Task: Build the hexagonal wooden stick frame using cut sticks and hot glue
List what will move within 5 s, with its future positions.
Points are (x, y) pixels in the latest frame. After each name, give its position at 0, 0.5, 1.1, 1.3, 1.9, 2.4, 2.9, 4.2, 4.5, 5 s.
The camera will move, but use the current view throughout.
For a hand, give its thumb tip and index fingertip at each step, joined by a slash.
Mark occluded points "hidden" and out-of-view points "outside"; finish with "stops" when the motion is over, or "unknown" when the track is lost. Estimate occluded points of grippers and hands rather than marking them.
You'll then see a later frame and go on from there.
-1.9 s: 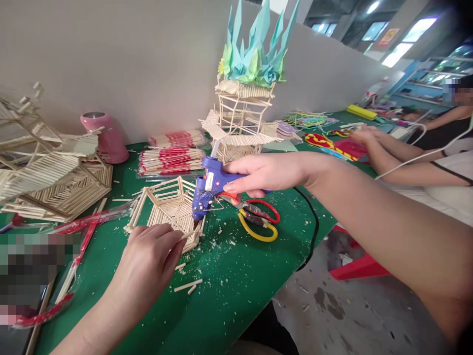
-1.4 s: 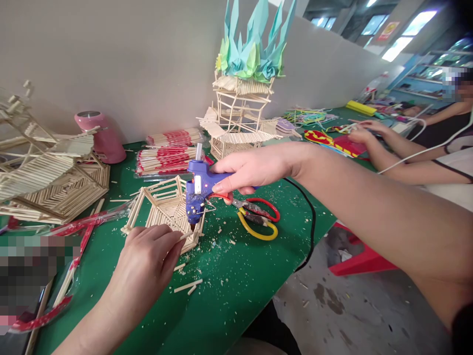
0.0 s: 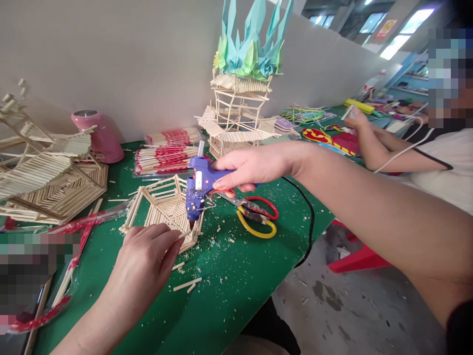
blue hot glue gun: (205, 180) (205, 179) (209, 173) (208, 176) (207, 175) (248, 160) (278, 187) (276, 192) stops
left hand: (179, 238)/(180, 246) (180, 237)/(179, 247) (177, 237)/(179, 246) (178, 237)/(178, 249) (178, 238)/(180, 246) (180, 238)/(180, 247) (179, 238)/(177, 251) (178, 238)/(175, 252) (178, 239)/(175, 252) (174, 252)/(172, 233)
right hand: (213, 189)/(227, 191) (214, 189)/(227, 191) (219, 183)/(234, 186) (218, 186)/(233, 188) (219, 186)/(233, 187) (255, 176)/(256, 177) (274, 190)/(280, 196) (194, 233)/(187, 220) stops

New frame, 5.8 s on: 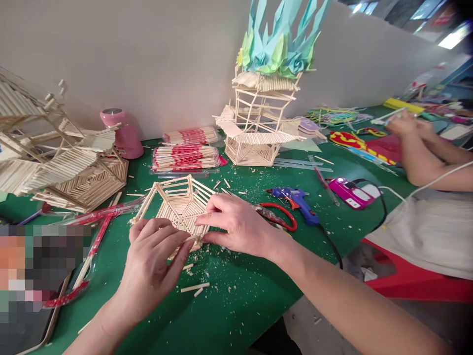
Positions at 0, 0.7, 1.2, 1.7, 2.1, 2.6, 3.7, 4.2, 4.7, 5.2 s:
left hand: (187, 241)/(190, 243) (189, 242)/(191, 241) (189, 242)/(191, 243) (174, 251)/(174, 227) (151, 260)/(156, 239) (167, 252)/(174, 246) stops

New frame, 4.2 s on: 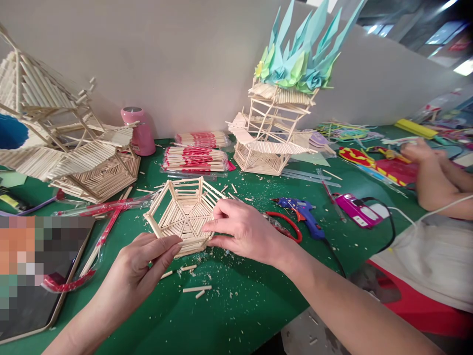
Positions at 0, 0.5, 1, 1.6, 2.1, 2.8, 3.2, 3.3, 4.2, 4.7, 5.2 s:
hexagonal wooden stick frame: (186, 216) (187, 216) (186, 216) (187, 210) (186, 207) (186, 206) (184, 205) (183, 204) (181, 203) (180, 203) (178, 200)
left hand: (177, 247)/(184, 245) (176, 248)/(183, 246) (177, 246)/(183, 243) (178, 238)/(181, 235) (180, 236)/(183, 235) (181, 232)/(183, 236) (182, 221)/(183, 227) (180, 219)/(182, 225) (179, 219)/(178, 219) (170, 227)/(168, 204) (188, 201)/(187, 198)
right hand: (209, 240)/(204, 231) (209, 241)/(205, 232) (208, 240)/(205, 231) (207, 230)/(201, 220) (209, 228)/(214, 222) (211, 224)/(206, 218) (212, 217)/(201, 209) (211, 217)/(200, 208) (205, 211)/(201, 204) (205, 210)/(199, 200) (200, 206)/(196, 195)

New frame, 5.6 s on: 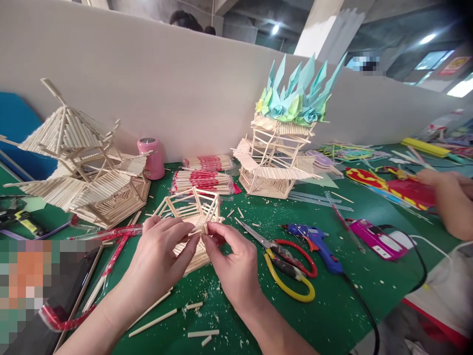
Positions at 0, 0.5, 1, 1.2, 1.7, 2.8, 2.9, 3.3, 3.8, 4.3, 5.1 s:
left hand: (199, 235)/(196, 240) (193, 234)/(191, 248) (191, 233)/(187, 251) (191, 234)/(186, 251) (189, 235)/(185, 253) (192, 235)/(188, 250) (192, 234)/(188, 249) (194, 233)/(192, 242) (181, 220)/(191, 225) (148, 198)/(172, 193) (133, 197)/(172, 192)
right hand: (208, 235)/(204, 227) (207, 238)/(200, 229) (204, 239)/(195, 229) (204, 240)/(195, 229) (203, 240)/(193, 230) (202, 240)/(194, 229) (203, 241)/(195, 229) (203, 240)/(195, 228) (205, 235)/(198, 222) stops

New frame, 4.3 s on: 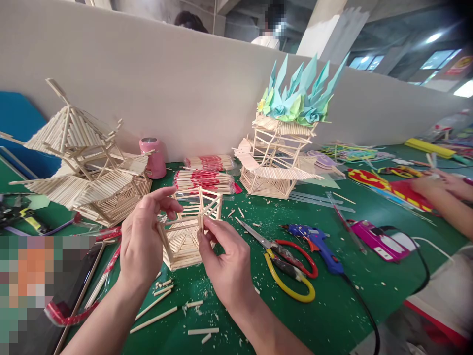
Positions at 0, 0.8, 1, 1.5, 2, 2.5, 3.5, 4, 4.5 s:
left hand: (150, 196)/(173, 192) (135, 195)/(174, 191) (141, 198)/(175, 193) (147, 198)/(178, 195) (187, 213)/(191, 215) (181, 213)/(187, 214) (190, 217)/(198, 225) (191, 217)/(201, 226) (193, 218)/(201, 222)
right hand: (205, 234)/(198, 220) (207, 237)/(199, 223) (207, 239)/(199, 225) (207, 239)/(198, 227) (208, 240)/(200, 227) (206, 241)/(197, 229) (210, 239)/(204, 232) stops

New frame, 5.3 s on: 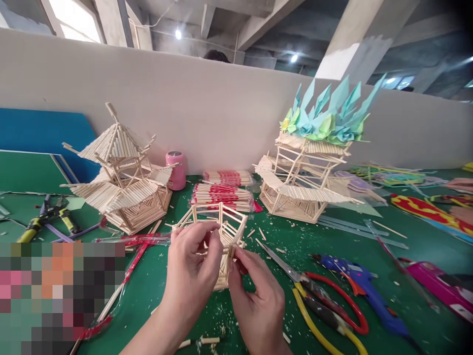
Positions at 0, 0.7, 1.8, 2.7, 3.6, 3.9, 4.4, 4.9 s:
left hand: (216, 231)/(224, 235) (215, 232)/(223, 233) (208, 243)/(209, 249) (197, 217)/(209, 222) (215, 225)/(220, 245) (215, 227)/(220, 246) (216, 226)/(220, 243) (204, 220)/(215, 226)

